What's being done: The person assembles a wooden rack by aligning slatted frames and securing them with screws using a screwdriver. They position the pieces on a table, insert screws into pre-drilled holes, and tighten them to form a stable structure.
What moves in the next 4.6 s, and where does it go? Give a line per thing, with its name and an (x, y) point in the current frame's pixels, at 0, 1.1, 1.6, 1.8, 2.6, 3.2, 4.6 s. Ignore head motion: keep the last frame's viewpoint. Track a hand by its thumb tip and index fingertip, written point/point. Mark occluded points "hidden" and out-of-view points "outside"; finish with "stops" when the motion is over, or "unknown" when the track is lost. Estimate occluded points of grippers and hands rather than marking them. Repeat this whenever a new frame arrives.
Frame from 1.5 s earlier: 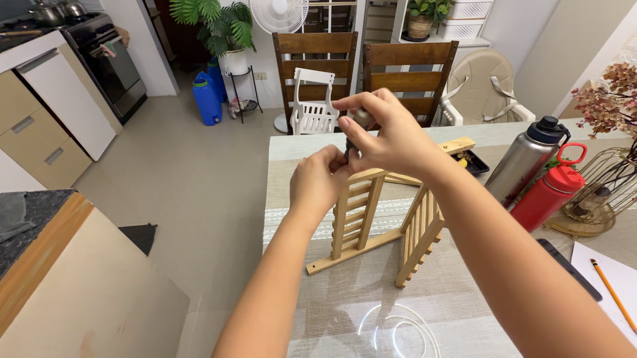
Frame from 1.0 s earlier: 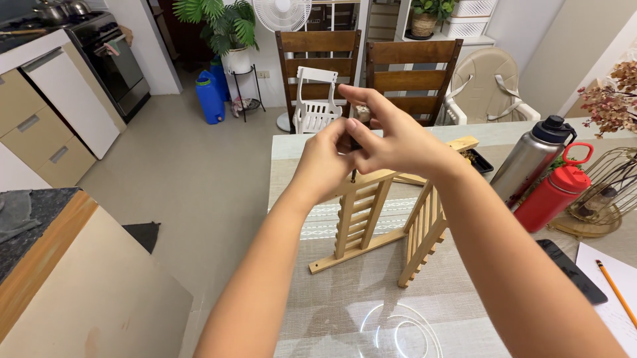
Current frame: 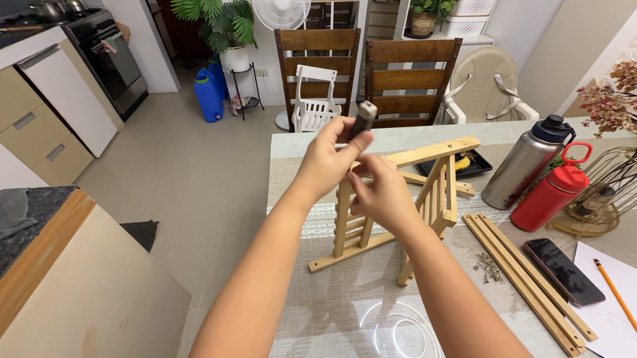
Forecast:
black-handled screwdriver: (360, 127) (354, 140) (366, 141) (361, 139) (512, 141) (464, 305) (464, 284)
left hand: (368, 131)/(363, 129) (364, 121)/(371, 101) (363, 179)/(358, 155) (354, 174)/(348, 167) (353, 177)/(351, 172) (360, 174)/(360, 156) (337, 192)/(323, 171)
right hand: (350, 180)/(353, 162) (382, 125)/(375, 109) (367, 130)/(369, 123) (367, 137)/(362, 131) (538, 136)/(543, 141) (466, 320)/(473, 312) (366, 175)/(365, 164)

